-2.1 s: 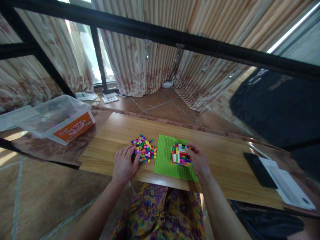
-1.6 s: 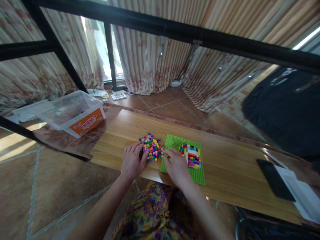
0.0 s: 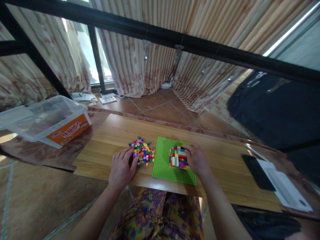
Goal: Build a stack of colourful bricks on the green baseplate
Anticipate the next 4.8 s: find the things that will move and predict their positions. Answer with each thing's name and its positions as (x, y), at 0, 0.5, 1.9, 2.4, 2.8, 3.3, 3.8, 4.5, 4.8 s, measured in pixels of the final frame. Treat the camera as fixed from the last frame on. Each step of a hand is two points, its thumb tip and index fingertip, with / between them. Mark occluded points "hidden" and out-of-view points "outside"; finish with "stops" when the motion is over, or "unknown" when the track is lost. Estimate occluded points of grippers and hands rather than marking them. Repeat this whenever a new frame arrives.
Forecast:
small dark red brick: hidden hidden hidden hidden hidden hidden (151, 144) (184, 150) (187, 151)
right hand: (186, 149)/(180, 147) (186, 150)/(181, 147) (186, 148)/(183, 149) (186, 148)/(183, 150) (186, 149)/(183, 149) (177, 145)/(173, 144) (152, 143)/(149, 144) (185, 152)/(183, 151) (187, 152)/(185, 152)

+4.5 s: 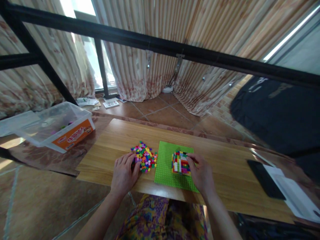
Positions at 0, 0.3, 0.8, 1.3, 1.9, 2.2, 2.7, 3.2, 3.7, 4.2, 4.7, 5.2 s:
small teal brick: hidden hidden hidden hidden hidden hidden hidden hidden hidden (151, 162) (184, 155) (191, 153)
right hand: (188, 157)/(185, 157) (190, 157)/(187, 157) (189, 156)/(186, 155) (190, 154)/(189, 153) (189, 154)/(188, 152) (189, 155)/(189, 151) (159, 165)/(154, 165) (154, 167)/(152, 166) (155, 164)/(152, 165) (153, 164)/(151, 165) (185, 157)/(184, 152) (193, 155)/(189, 153)

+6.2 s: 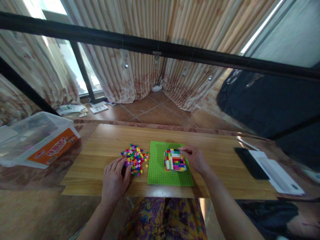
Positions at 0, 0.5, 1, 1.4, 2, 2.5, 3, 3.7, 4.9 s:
small yellow brick: (147, 166) (147, 166) (147, 166) (146, 166) (172, 159) (181, 154) (182, 153) (181, 150) hidden
right hand: (180, 151)/(178, 151) (190, 147)/(187, 145) (150, 168)/(145, 168) (148, 167)/(145, 170) (174, 161)/(171, 160) (182, 154)/(180, 154) (181, 153)/(180, 152) (181, 149)/(179, 149) (140, 169)/(137, 167)

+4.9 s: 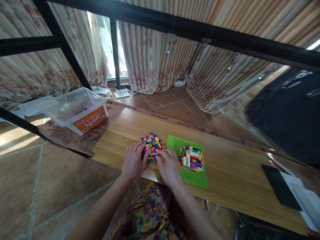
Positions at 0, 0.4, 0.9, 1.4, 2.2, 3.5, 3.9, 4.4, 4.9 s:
small green brick: hidden (156, 153) (205, 154) (201, 152) (202, 149) hidden hidden hidden hidden
small yellow brick: hidden hidden hidden (157, 159) (157, 159) (157, 159) (158, 159) (199, 154) (202, 151)
right hand: (158, 156)/(154, 153) (156, 154)/(154, 155) (206, 156)/(202, 153) (202, 153)/(199, 150) (204, 148)/(200, 147) (159, 162)/(156, 159) (159, 160)/(155, 160) (198, 157)/(196, 151) (201, 151)/(199, 149)

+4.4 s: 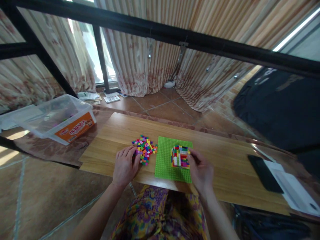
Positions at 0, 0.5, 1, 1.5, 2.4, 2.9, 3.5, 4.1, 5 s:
left hand: (139, 155)/(138, 150) (139, 155)/(138, 149) (139, 155)/(138, 149) (139, 155)/(138, 149) (139, 155)/(137, 149) (139, 155)/(138, 149) (139, 156)/(139, 150) (140, 156)/(139, 150) (140, 163)/(142, 161)
right hand: (188, 155)/(187, 150) (192, 149)/(190, 148) (192, 148)/(189, 148) (192, 148)/(188, 147) (191, 147)/(186, 147) (191, 149)/(187, 148) (154, 155)/(149, 156) (153, 154)/(150, 155) (143, 160)/(138, 160)

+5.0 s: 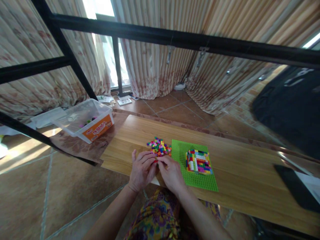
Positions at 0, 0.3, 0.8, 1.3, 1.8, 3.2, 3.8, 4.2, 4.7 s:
small red brick: (157, 160) (174, 159) (213, 158) (209, 154) (211, 154) hidden hidden hidden hidden
small red brick: hidden hidden hidden hidden hidden (154, 159) (156, 158) (178, 159) (195, 154)
right hand: (159, 161)/(154, 161) (176, 161)/(172, 159) (215, 158)/(211, 156) (210, 153)/(207, 153) (214, 152)/(209, 152) (179, 162)/(174, 159) (157, 161)/(154, 161) (180, 160)/(176, 158) (198, 156)/(194, 155)

